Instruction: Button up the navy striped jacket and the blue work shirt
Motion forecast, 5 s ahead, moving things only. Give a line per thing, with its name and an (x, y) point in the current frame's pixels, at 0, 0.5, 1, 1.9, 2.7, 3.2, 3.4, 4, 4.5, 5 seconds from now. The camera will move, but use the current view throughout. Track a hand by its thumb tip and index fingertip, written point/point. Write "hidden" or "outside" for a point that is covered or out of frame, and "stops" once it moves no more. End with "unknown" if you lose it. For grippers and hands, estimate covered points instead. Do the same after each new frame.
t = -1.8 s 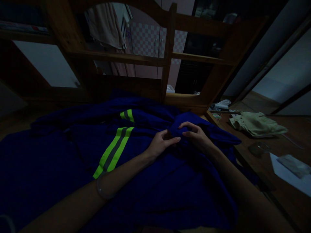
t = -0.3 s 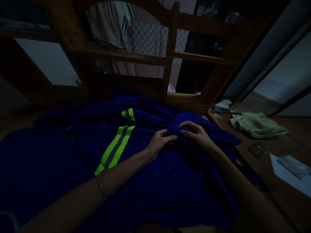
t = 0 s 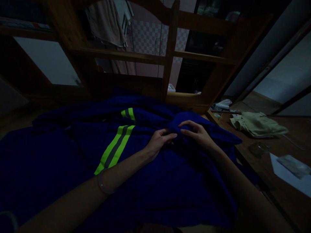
left hand: (177, 135)/(178, 132) (179, 134)/(179, 132) (178, 134)/(178, 132) (178, 133)/(177, 134) (178, 133)/(176, 135) (176, 132)/(175, 137) (177, 132)/(176, 136) (176, 132)/(169, 129) (175, 132)/(175, 130) (174, 131)/(174, 130)
right hand: (182, 130)/(180, 127) (181, 135)/(179, 128) (181, 137)/(179, 129) (182, 139)/(180, 130) (183, 139)/(185, 131) (186, 137)/(185, 122) (187, 136)/(184, 123) (187, 135)/(182, 126) (182, 135)/(179, 133) (180, 136)/(179, 136)

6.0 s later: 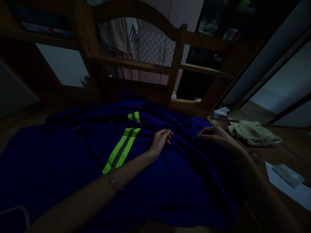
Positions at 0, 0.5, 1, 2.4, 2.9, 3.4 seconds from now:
navy jacket with reflective stripes: (143, 162) (137, 165) (135, 165) hidden (164, 177) (149, 197)
left hand: (172, 130)/(174, 135) (166, 124)/(168, 128) (87, 119)/(84, 114) unknown

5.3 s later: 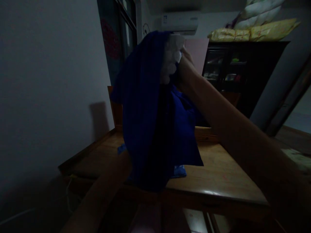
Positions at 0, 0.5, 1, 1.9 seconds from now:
navy jacket with reflective stripes: hidden (101, 118) (107, 140) (122, 133)
blue short-sleeved work shirt: (179, 171) (179, 171) (179, 171) (170, 161)

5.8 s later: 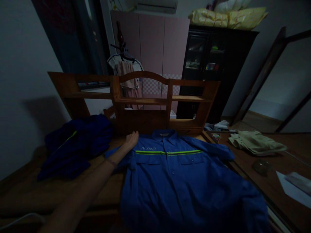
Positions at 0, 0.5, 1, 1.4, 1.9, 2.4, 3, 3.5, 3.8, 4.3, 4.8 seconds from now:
blue short-sleeved work shirt: (177, 181) (159, 173) (157, 175) (152, 167) (152, 163) (152, 165) stops
left hand: (137, 135)/(136, 135) (133, 133)/(134, 130) (152, 149)/(149, 142) (152, 145)/(149, 144) (151, 142)/(150, 145) (152, 142)/(151, 145) (152, 145)/(151, 146) (152, 146)/(151, 147) (151, 145)/(150, 145) (151, 144)/(151, 144) (153, 145)/(152, 143)

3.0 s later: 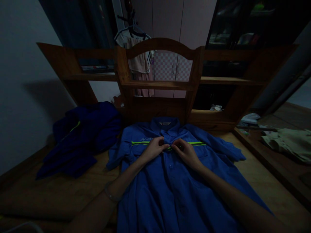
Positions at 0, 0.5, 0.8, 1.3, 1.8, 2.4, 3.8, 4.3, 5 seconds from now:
left hand: (171, 145)/(168, 145) (170, 148)/(168, 147) (168, 145)/(167, 144) (169, 144)/(168, 143) (172, 146)/(170, 142) (168, 143)/(170, 140) (165, 143)/(169, 142) (167, 140)/(165, 139) (178, 160)/(175, 158)
right hand: (173, 146)/(173, 146) (173, 147)/(173, 147) (173, 147)/(172, 146) (173, 145)/(173, 146) (174, 143)/(172, 145) (175, 144)/(172, 142) (176, 144)/(172, 143) (176, 144)/(172, 143) (180, 137)/(177, 138)

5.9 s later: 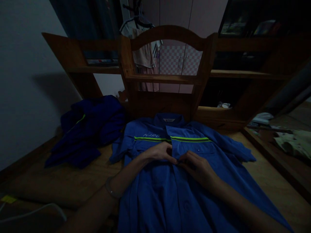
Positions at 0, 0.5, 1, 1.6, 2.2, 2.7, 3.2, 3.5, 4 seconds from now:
blue short-sleeved work shirt: (177, 172) (179, 174) (179, 176) (180, 176) (180, 176) (181, 175) (177, 179) (174, 176) (168, 172)
left hand: (178, 165)/(180, 159) (179, 162)/(181, 157) (184, 158)/(181, 157) (183, 154)/(179, 156) (186, 153)/(184, 154) (184, 147)/(185, 148) (149, 165)/(145, 149) (143, 141)/(146, 137) (174, 140)/(174, 141)
right hand: (183, 164)/(180, 163) (190, 169)/(180, 164) (192, 173)/(182, 167) (189, 168)/(184, 167) (186, 160)/(188, 156) (188, 159)/(188, 149) (190, 148)/(190, 148) (195, 126)/(194, 126) (185, 145)/(179, 132)

